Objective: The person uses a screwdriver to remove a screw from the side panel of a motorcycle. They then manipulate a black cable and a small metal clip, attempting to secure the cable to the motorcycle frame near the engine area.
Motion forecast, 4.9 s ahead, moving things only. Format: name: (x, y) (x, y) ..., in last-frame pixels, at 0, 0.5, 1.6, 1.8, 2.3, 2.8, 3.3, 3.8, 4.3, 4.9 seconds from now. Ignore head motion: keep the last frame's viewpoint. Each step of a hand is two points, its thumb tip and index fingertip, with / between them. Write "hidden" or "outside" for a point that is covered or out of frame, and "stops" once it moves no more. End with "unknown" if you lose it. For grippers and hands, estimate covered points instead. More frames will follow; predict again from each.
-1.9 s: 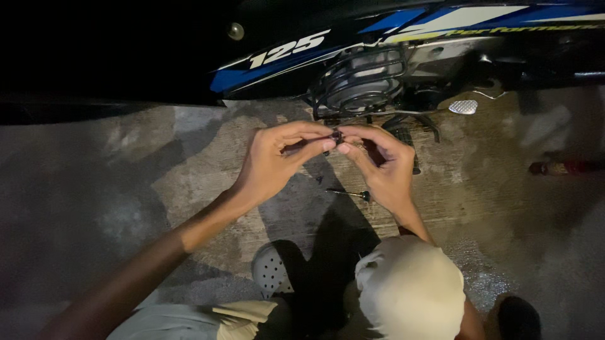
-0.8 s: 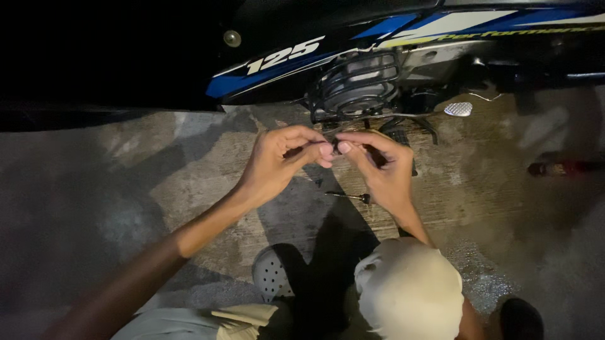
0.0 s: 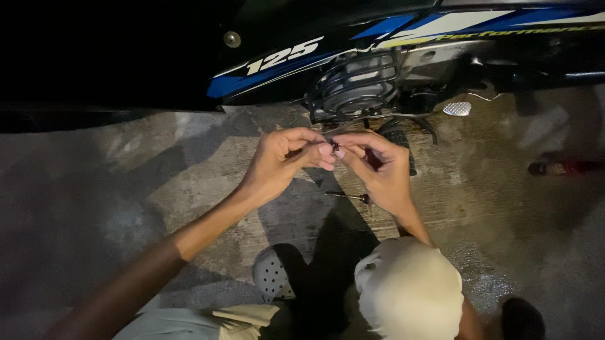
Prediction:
small silver screw: (332, 146) (331, 145) (363, 61) (369, 56) (372, 49) (377, 45) (379, 47) (375, 48) (370, 47) (378, 48)
small dark metal clip: (336, 147) (336, 146) (411, 87) (409, 87) (391, 100) (391, 99) (397, 89) (385, 91) (396, 82) (335, 160)
left hand: (323, 149)/(328, 145) (323, 147)/(330, 148) (360, 69)/(361, 64) (365, 61)/(364, 55) (367, 52)/(364, 56) (372, 50)/(361, 52) (372, 49)/(360, 56) (367, 51)/(352, 54) (358, 52)/(349, 53) (371, 51)/(357, 54)
right hand: (340, 153)/(337, 137) (341, 156)/(342, 135) (413, 90)/(423, 84) (412, 90)/(421, 84) (396, 104)/(403, 99) (397, 102)/(406, 98) (404, 91)/(405, 75) (399, 89)/(393, 80) (414, 89)/(413, 73) (311, 213)/(308, 210)

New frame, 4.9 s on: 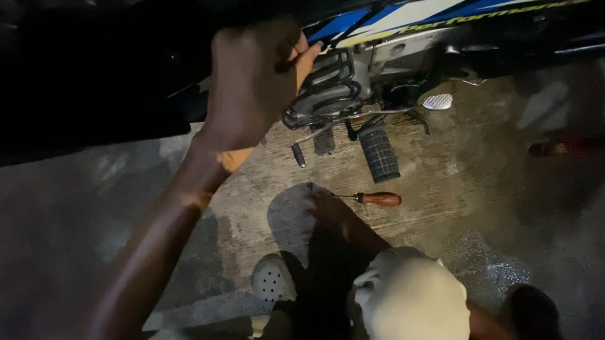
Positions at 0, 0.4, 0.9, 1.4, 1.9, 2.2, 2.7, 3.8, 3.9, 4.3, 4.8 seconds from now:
black wire engine guard: (327, 89) (327, 89) (315, 99) (314, 93) (321, 91) (323, 90) (330, 88) (327, 86) (325, 86) (316, 85) (318, 85)
small silver screw: (322, 45) (303, 49) (301, 52) (304, 52) (323, 45) (321, 43) (328, 44) hidden hidden hidden hidden
small dark metal clip: (313, 160) (299, 190) stops
left hand: (316, 49)/(302, 54) (305, 56)/(299, 43) (307, 58)/(298, 50) (308, 63)/(296, 51) (315, 62)/(312, 49) (316, 58)/(310, 47) (320, 60)/(317, 44) (313, 50)/(314, 43) (313, 48)/(313, 45) (308, 46)/(307, 48) (311, 45)/(303, 47)
right hand: (299, 214)/(296, 210) (352, 104)/(375, 84) (342, 75)/(333, 98) (339, 79)/(331, 99) (345, 79)/(335, 97) (343, 79)/(333, 92) (352, 74)/(339, 91) (353, 70)/(338, 89) (352, 69)/(336, 85) (352, 69)/(336, 81) (352, 64)/(346, 82)

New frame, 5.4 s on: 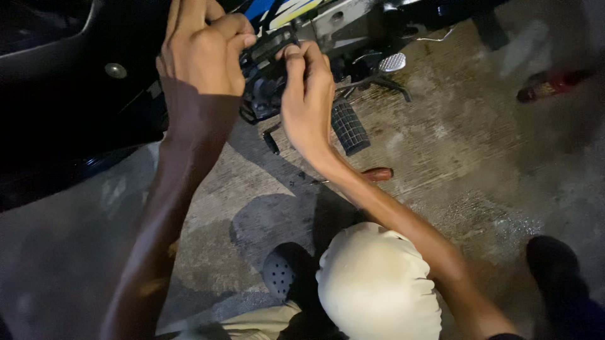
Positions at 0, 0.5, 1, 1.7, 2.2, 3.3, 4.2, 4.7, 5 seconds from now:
small silver screw: hidden hidden hidden hidden (263, 31) hidden (262, 16) stops
left hand: (243, 35)/(244, 36) (247, 38)/(246, 39) (252, 38)/(252, 38) (253, 39)/(251, 37) (248, 28)/(247, 26) (259, 35)/(257, 17) (254, 22)/(246, 14) stops
right hand: (295, 48)/(285, 63) (297, 49)/(301, 54) (301, 48)/(302, 46) (302, 48)/(304, 46) (299, 46)/(302, 44) (299, 38)/(299, 46) stops

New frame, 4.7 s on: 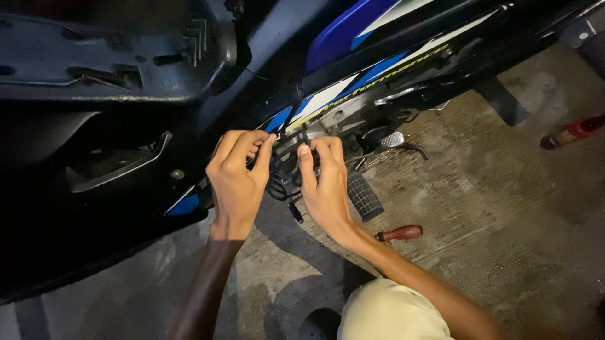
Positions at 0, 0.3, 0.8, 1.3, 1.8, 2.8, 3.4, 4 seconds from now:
black wire engine guard: (285, 168) (286, 167) (287, 166) (288, 164) (291, 155) stops
small dark bolt: (327, 234) (327, 234) (327, 234) (327, 234) (327, 234) (316, 244) (294, 185) (273, 160)
left hand: (272, 138)/(266, 135) (272, 139)/(265, 136) (271, 139)/(263, 136) (270, 139)/(264, 140) (264, 143)/(253, 145) (219, 148)/(219, 156) (217, 184)/(244, 152) (218, 181)/(238, 154)
right hand: (304, 148)/(306, 150) (303, 145)/(304, 148) (303, 144)/(306, 145) (299, 146)/(302, 150) (319, 252)/(324, 248) (307, 254)/(303, 250) (297, 186)/(291, 178) (275, 166)/(275, 157)

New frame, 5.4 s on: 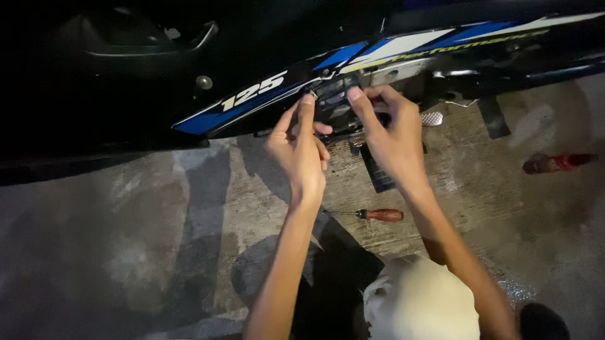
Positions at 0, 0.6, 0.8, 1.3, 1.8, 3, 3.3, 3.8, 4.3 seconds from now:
black wire engine guard: (336, 109) (337, 106) (338, 106) (338, 106) (336, 104) (334, 105) (335, 103) (351, 98) (410, 50)
left hand: (309, 100)/(312, 96) (304, 97)/(308, 90) (306, 96)/(309, 85) (307, 94)/(311, 85) (303, 104)/(308, 84) (307, 87)/(308, 88) (308, 88)/(308, 85) (300, 79)/(306, 81) (320, 48)/(333, 46)
right hand: (351, 87)/(356, 92) (357, 80)/(343, 92) (361, 81)/(345, 93) (359, 82)/(344, 93) (358, 82)/(342, 93) (353, 84)/(337, 93) (353, 82)/(339, 90) (359, 74)/(344, 80) (423, 47)/(404, 71)

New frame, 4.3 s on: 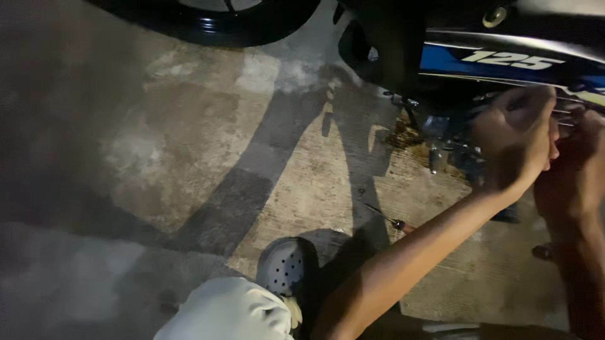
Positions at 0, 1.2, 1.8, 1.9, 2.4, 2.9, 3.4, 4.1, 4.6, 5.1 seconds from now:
black wire engine guard: (560, 127) (532, 147) (536, 147) (540, 149) (538, 149) (540, 152) (541, 147) (539, 148) (539, 150) (530, 143)
small dark bolt: hidden (540, 112) (551, 113) (553, 115) (539, 112) (533, 119) (544, 112) (544, 115) (535, 116) hidden
left hand: (553, 89)/(552, 92) (532, 116)/(532, 112) (556, 122)/(550, 117) (552, 119)/(552, 116) (540, 117)/(537, 113) (517, 128)/(531, 114) (542, 118)/(541, 116) (541, 122)/(537, 113) (530, 125)/(530, 111) (505, 159)/(502, 139)
right hand: (590, 134)/(554, 144) (579, 137)/(553, 135) (577, 138)/(554, 134) (580, 137)/(553, 135) (580, 136)/(555, 133) (583, 142)/(560, 136) stops

